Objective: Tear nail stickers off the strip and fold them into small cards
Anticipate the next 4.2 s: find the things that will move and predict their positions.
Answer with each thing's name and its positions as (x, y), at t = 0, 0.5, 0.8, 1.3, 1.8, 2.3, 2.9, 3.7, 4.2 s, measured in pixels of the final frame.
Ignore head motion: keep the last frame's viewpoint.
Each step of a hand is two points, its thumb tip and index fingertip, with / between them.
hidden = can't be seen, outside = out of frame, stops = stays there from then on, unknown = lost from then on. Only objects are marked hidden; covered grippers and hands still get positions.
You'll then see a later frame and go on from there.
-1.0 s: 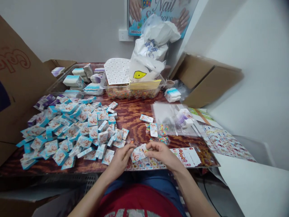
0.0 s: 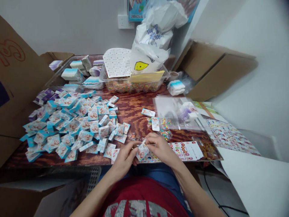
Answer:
small white and blue nail sticker box: (142, 151) (142, 148) (142, 154) (140, 157) (141, 158) (139, 162) hidden hidden hidden
left hand: (138, 147)/(141, 143) (142, 149)/(142, 138) (143, 153)/(142, 145) (140, 155)/(141, 148) (141, 158)/(138, 148) (139, 158)/(141, 152) (93, 119)/(94, 109) (141, 159)/(144, 149) (138, 159)/(143, 152)
right hand: (146, 145)/(147, 150) (148, 143)/(150, 139) (147, 147)/(148, 144) (144, 148)/(144, 143) (142, 148)/(144, 150) (142, 153)/(140, 155) (157, 147)/(155, 149) (160, 146)/(163, 152) (157, 151)/(162, 156)

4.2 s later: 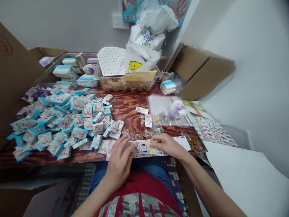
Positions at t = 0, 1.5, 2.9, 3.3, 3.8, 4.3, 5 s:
small white and blue nail sticker box: (142, 110) (142, 110) (142, 110) (140, 106) (131, 110) (128, 141) (127, 152)
nail sticker strip: (143, 148) (132, 152) (149, 143) (144, 150) (140, 144) (137, 135) (133, 146)
left hand: (130, 153)/(135, 146) (134, 152)/(136, 160) (135, 120)/(142, 117) (134, 112)/(137, 110) (130, 113)/(132, 112) (128, 139)/(130, 141) (127, 150)/(131, 152)
right hand: (149, 145)/(153, 149) (133, 149)/(133, 156) (150, 145)/(154, 148) (145, 149)/(150, 151) (143, 143)/(146, 145) (138, 133)/(142, 136) (131, 147)/(137, 149)

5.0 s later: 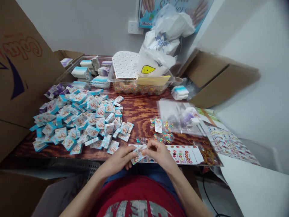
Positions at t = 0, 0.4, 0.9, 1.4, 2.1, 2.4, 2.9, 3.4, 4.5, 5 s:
small white and blue nail sticker box: (138, 155) (135, 158) (135, 156) (136, 153) (138, 152) (138, 146) (141, 153) (141, 153) (141, 154) (140, 156)
left hand: (138, 153)/(141, 155) (135, 156)/(139, 156) (135, 153)/(139, 152) (135, 152)/(138, 152) (138, 150)/(137, 140) (139, 145)/(137, 139) (141, 150)/(140, 144) (140, 153)/(141, 143) (139, 152)/(139, 139) (139, 153)/(139, 147)
right hand: (142, 151)/(148, 153) (141, 151)/(148, 154) (137, 150)/(143, 153) (138, 149)/(141, 153) (139, 143)/(141, 148) (144, 141)/(145, 139) (145, 143)/(144, 139) (143, 146)/(144, 144) (145, 147)/(144, 147) (143, 148)/(142, 148)

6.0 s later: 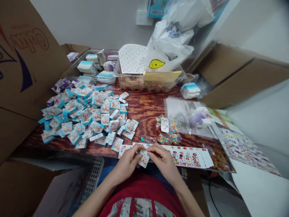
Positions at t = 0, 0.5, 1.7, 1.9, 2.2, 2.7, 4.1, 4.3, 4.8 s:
small white and blue nail sticker box: (144, 159) (135, 112) (142, 112) stops
nail sticker strip: hidden (146, 153) (159, 152) (158, 153) (157, 153) (163, 135) (151, 150) (144, 149) (146, 145)
left hand: (143, 155)/(146, 152) (131, 114)/(135, 109) (151, 153)/(155, 144) (150, 149)/(153, 146) (149, 144)/(150, 149) (164, 155)/(169, 138) (151, 151)/(151, 158) (148, 149)/(147, 156) (151, 146)/(148, 147)
right hand: (148, 152)/(146, 155) (153, 144)/(151, 145) (167, 147)/(168, 151) (167, 147)/(169, 152) (164, 148)/(166, 152) (181, 150)/(175, 156) (161, 146)/(160, 152) (165, 139)/(164, 140) (165, 139)/(165, 142)

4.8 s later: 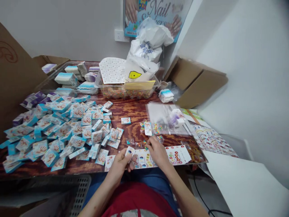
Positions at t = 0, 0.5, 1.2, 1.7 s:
small white and blue nail sticker box: (148, 128) (148, 128) (149, 131) (146, 140)
nail sticker strip: (130, 153) (136, 154) (165, 131) (155, 134)
small packet of colorful beads: (146, 145) (138, 157) (157, 129) (156, 129)
left hand: (134, 153)/(133, 155) (141, 157)/(140, 160) (143, 135)/(153, 126) (147, 143)/(149, 135)
right hand: (149, 144)/(149, 146) (140, 153)/(139, 152) (170, 131)/(171, 131) (158, 131)/(161, 133)

